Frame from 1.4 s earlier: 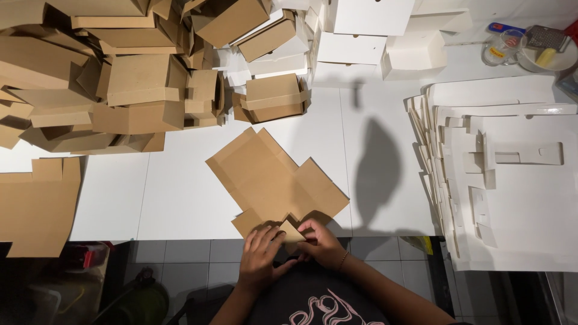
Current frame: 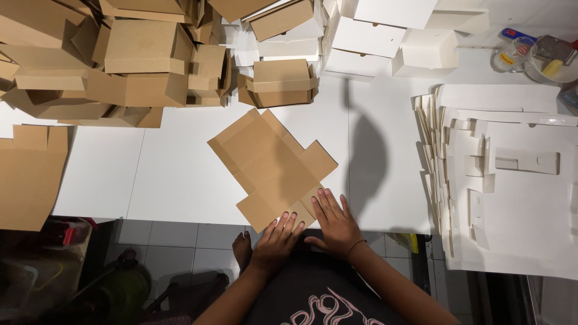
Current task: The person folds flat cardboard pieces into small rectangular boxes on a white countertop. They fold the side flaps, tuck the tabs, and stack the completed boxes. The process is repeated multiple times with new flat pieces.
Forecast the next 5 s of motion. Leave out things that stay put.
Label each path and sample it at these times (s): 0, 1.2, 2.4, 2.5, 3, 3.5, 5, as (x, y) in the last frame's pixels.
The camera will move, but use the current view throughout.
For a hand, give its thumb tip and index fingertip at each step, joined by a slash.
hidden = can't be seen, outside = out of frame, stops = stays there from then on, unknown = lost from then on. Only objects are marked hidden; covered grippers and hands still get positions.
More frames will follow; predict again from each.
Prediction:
brown cardboard folding box: (273, 172) (264, 172) (254, 170) (255, 173) (254, 175) (257, 185) (261, 197)
left hand: (295, 236)/(302, 223) (256, 215)/(247, 203) (277, 237)/(245, 199) (272, 240)/(246, 211) (266, 236)/(261, 229) (242, 228)/(233, 231) (237, 210)/(237, 201)
right hand: (303, 240)/(314, 199) (316, 183)/(321, 169) (287, 233)/(289, 187) (295, 227)/(295, 197) (300, 222)/(297, 213) (296, 207)/(305, 204) (296, 202)/(294, 199)

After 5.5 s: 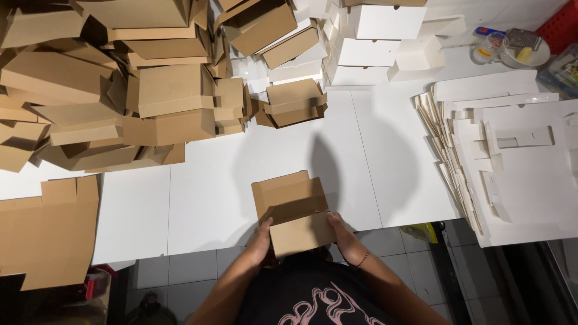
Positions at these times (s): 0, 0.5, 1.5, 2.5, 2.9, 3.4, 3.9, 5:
brown cardboard folding box: (294, 217) (303, 209) (327, 220) (343, 236) (334, 236) (250, 176) (150, 74) (149, 78)
left hand: (269, 217)/(275, 223) (278, 211)/(273, 212) (286, 214)/(294, 207) (306, 228)/(307, 215) (307, 232)/(304, 217) (214, 192)/(204, 163) (121, 92)/(107, 66) outside
right hand: (330, 213)/(319, 221) (335, 217)/(342, 198) (352, 212)/(343, 197) (368, 219)/(353, 206) (355, 216)/(343, 212) (285, 184)/(275, 169) (174, 82)/(167, 64) (155, 121)/(149, 69)

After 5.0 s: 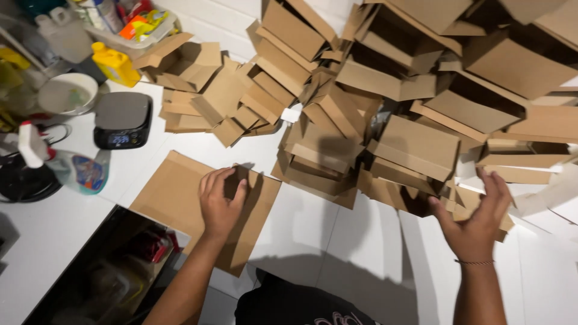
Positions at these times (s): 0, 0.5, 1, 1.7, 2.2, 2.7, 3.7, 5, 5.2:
brown cardboard folding box: (206, 208) (209, 200) (215, 228) outside (474, 316) (458, 297) (456, 283) (461, 280) (454, 276)
left hand: (245, 182)/(236, 173) (260, 239)/(234, 211) (250, 272)/(255, 267) outside outside outside outside outside/(490, 318) outside/(482, 319)

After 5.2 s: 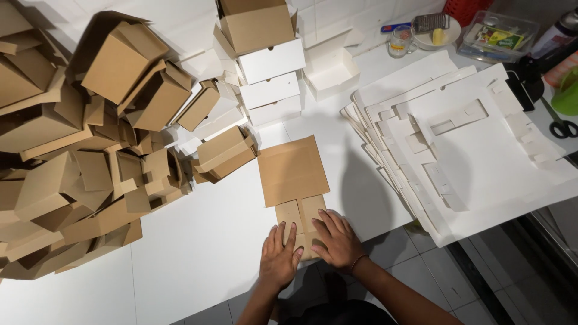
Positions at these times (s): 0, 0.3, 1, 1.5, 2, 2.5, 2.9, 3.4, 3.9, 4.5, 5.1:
brown cardboard folding box: (297, 194) (298, 194) (298, 200) (300, 217) (304, 210) (301, 212) (301, 213) (302, 212) (307, 216) stops
left hand: (301, 248)/(294, 226) (303, 248)/(293, 223) (314, 267)/(294, 231) (290, 251)/(274, 230) (270, 212)/(265, 212) (298, 218)/(285, 206) (294, 211)/(256, 199) (302, 216)/(280, 194) (303, 223)/(280, 192) (307, 293)/(290, 265) (307, 285)/(304, 271)
right hand: (311, 246)/(313, 221) (308, 251)/(311, 216) (323, 263)/(315, 223) (334, 245)/(328, 223) (329, 202)/(338, 188) (306, 209)/(312, 197) (302, 203)/(318, 186) (298, 210)/(304, 182) (313, 206)/(313, 179) (357, 284)/(354, 249) (344, 275)/(338, 263)

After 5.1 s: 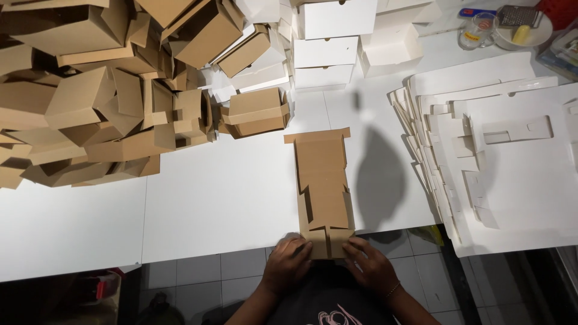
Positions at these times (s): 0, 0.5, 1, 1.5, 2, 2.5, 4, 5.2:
brown cardboard folding box: (322, 193) (321, 192) (321, 183) (321, 181) (314, 200) (311, 198) (317, 257) (322, 254)
left hand: (310, 258)/(310, 244) (305, 239)/(293, 258) (294, 221)/(292, 232) (293, 213)/(289, 234) (285, 210)/(295, 225) (282, 197)/(286, 214) (272, 230)/(299, 228) (265, 255)/(290, 247)
right hand: (348, 258)/(345, 245) (351, 236)/(353, 235) (351, 217)/(356, 216) (352, 212)/(350, 199) (334, 236)/(337, 203) (334, 199)/(335, 190) (368, 236)/(333, 227) (360, 228)/(334, 231)

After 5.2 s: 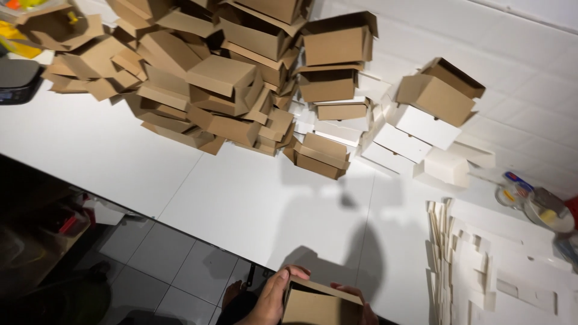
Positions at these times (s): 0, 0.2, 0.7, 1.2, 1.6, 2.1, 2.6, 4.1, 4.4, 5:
brown cardboard folding box: (226, 85) (226, 85) (226, 85) (226, 85) (226, 85) (226, 85) (226, 85) (211, 131) (211, 128) (233, 102)
brown cardboard folding box: (322, 305) (314, 297) (272, 243) (191, 53) (192, 48) (179, 53) (194, 50) (181, 57) (181, 66) (221, 59)
left hand: (285, 274)/(307, 280) (285, 270)/(302, 277) (235, 225)/(255, 220) (141, 46)/(169, 21) (168, 56)/(166, 29) (158, 66)/(153, 42) (176, 73)/(160, 43) (178, 123)/(182, 122) (185, 118)/(192, 119) (207, 114)/(208, 106)
right hand: (367, 300)/(340, 290) (347, 297)/(333, 286) (307, 251)/(309, 234) (201, 70)/(225, 41) (202, 72)/(220, 44) (193, 84)/(201, 59) (212, 76)/(211, 57) (186, 100)/(187, 54) (193, 105)/(196, 65) (224, 86)/(244, 60)

